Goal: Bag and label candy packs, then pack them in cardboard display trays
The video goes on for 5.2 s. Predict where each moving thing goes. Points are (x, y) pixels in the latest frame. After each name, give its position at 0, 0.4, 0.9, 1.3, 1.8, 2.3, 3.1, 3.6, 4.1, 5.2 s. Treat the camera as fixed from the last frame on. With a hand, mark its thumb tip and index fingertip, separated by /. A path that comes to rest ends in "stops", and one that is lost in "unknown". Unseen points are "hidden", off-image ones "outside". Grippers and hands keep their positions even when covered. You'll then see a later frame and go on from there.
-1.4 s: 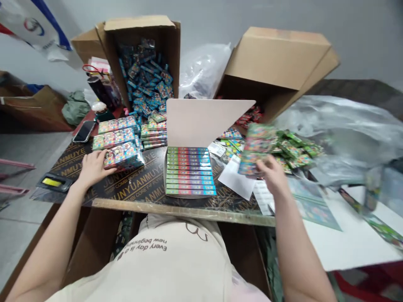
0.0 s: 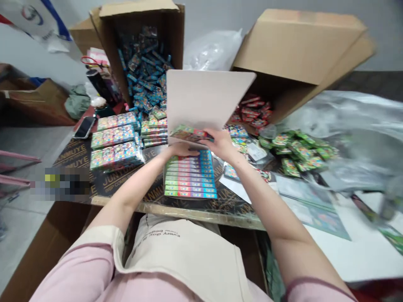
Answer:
green printed display box with candy: (190, 172) (190, 172) (190, 172) (190, 172) (190, 172) (190, 172) (190, 172) (205, 187) (193, 185) (196, 185)
multicolour candy strip pack: (191, 136) (195, 148) (194, 155) (193, 152) (198, 141) (194, 155) (198, 155) (195, 157) (195, 157) hidden
left hand: (201, 156)/(197, 150) (196, 170)/(189, 162) (180, 156)/(182, 157) (183, 152)/(182, 150) (188, 155)/(188, 153) (190, 167)/(189, 160) (189, 162)/(188, 153) (171, 169)/(165, 154) (151, 116)/(180, 119) (179, 198)/(181, 178)
right hand: (201, 140)/(201, 135) (203, 152)/(202, 147) (194, 158)/(190, 155) (197, 152)/(193, 151) (204, 144)/(204, 140) (204, 157)/(200, 154) (204, 159)/(203, 156) (216, 173)/(219, 156) (251, 182)/(224, 172) (212, 199)/(214, 203)

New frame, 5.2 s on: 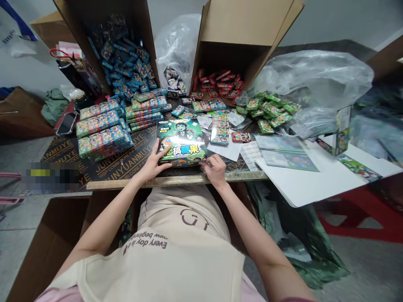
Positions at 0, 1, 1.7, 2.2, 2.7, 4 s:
green printed display box with candy: (181, 144) (171, 150) (161, 157) (161, 157) (161, 157) (158, 160)
piece of clear tape: hidden hidden hidden (45, 175) (69, 178) (168, 185)
left hand: (170, 163)/(169, 146) (156, 160)/(146, 149) (66, 178)/(61, 178) (65, 177)/(62, 178) (65, 179)/(56, 182) (160, 188)/(161, 171)
right hand: (200, 160)/(203, 164) (187, 156)/(194, 145) (59, 176)/(57, 168) (46, 174)/(52, 175) (69, 176)/(67, 178) (164, 185)/(167, 192)

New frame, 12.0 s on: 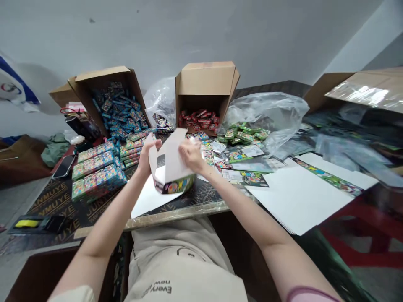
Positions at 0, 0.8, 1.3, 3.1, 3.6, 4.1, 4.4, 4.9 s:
folding display box, white inside: (169, 170) (166, 179) (163, 181) (178, 165) (167, 169) stops
stack of multicolour candy packs: (98, 183) (98, 183) (98, 183) (98, 183) (104, 181) (114, 183) (129, 189) (128, 190)
left hand: (157, 138)/(159, 135) (150, 174)/(146, 170) (151, 177)/(143, 173) (180, 194)/(180, 190) (71, 182)/(77, 185) (99, 190)/(95, 184) (119, 209)/(100, 186) (97, 172)/(80, 159)
right hand: (177, 146)/(177, 155) (153, 182)/(159, 184) (168, 166)/(169, 147) (190, 179)/(188, 166) (129, 170)/(132, 175) (116, 177)/(122, 168) (139, 198)/(126, 172) (133, 197)/(120, 172)

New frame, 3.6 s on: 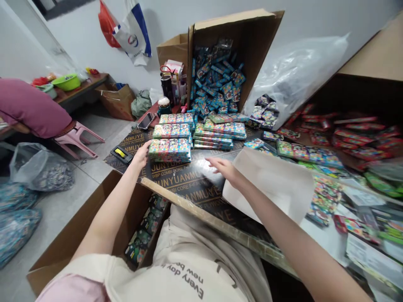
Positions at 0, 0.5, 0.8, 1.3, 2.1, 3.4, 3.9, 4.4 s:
stack of multicolour candy packs: (170, 150) (178, 157) (189, 170) (188, 171) (187, 172) (187, 173) (193, 173) (196, 175)
stack of multicolour candy packs: (171, 131) (171, 131) (171, 131) (171, 131) (172, 130) (189, 152) stops
left hand: (151, 140)/(153, 144) (169, 159)/(165, 150) (178, 186)/(169, 155) (170, 141)/(162, 121) (167, 133)/(159, 127) (167, 152)/(166, 145) (166, 154)/(175, 149) (182, 160)/(176, 152)
right hand: (208, 158)/(203, 162) (187, 155)/(192, 148) (200, 189)/(197, 154) (194, 184)/(192, 152) (195, 185)/(192, 154) (192, 183)/(189, 153) (200, 184)/(185, 153) (197, 187)/(185, 154)

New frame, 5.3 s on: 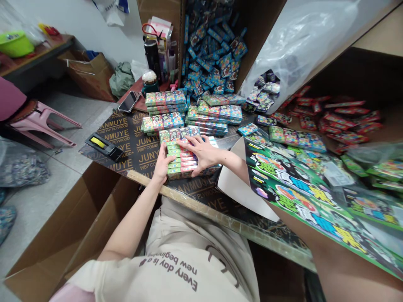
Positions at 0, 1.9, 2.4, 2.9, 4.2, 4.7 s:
folding display box, white inside: (271, 183) (268, 184) (259, 184) (260, 181) stops
stack of multicolour candy packs: (188, 164) (241, 184) hidden hidden hidden hidden
stack of multicolour candy packs: (179, 135) (179, 135) (179, 135) (187, 142) (169, 153) (174, 154)
small stack of multicolour candy packs: (162, 122) (162, 122) (162, 122) hidden (168, 147) (175, 145)
left hand: (176, 154)/(166, 138) (215, 172)/(222, 171) (210, 169)/(212, 174) unknown
right hand: (191, 177)/(177, 141) (253, 200)/(246, 171) unknown

